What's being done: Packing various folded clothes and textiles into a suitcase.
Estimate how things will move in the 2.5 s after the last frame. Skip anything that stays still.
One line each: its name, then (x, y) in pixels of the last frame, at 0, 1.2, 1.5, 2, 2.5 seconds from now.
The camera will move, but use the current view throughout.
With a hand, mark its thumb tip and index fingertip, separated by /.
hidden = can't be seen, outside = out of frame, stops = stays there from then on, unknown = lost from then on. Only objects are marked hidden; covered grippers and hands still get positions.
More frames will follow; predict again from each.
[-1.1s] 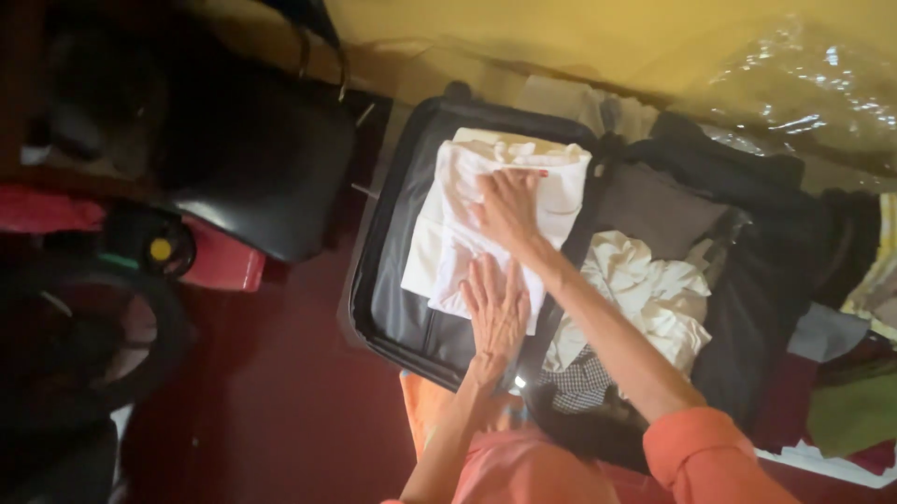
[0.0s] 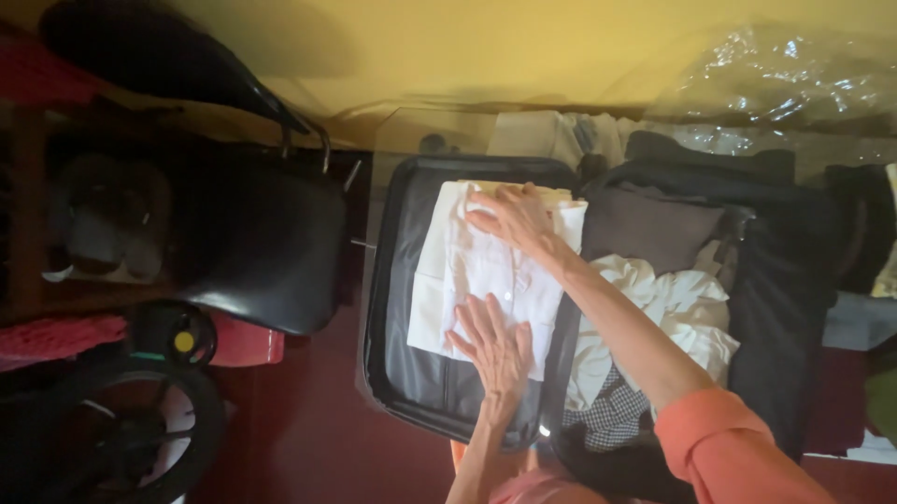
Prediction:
folded white shirt with red label: (510, 280) (494, 288) (498, 287) (498, 298) (505, 278)
left hand: (524, 324)/(487, 295) (522, 331)/(492, 296) (510, 330)/(491, 294) (496, 308)/(490, 276) (505, 300)/(505, 266)
right hand: (471, 217)/(476, 196) (492, 274)/(486, 245) (506, 289)/(501, 260) (502, 299)/(498, 271) (523, 294)/(521, 259)

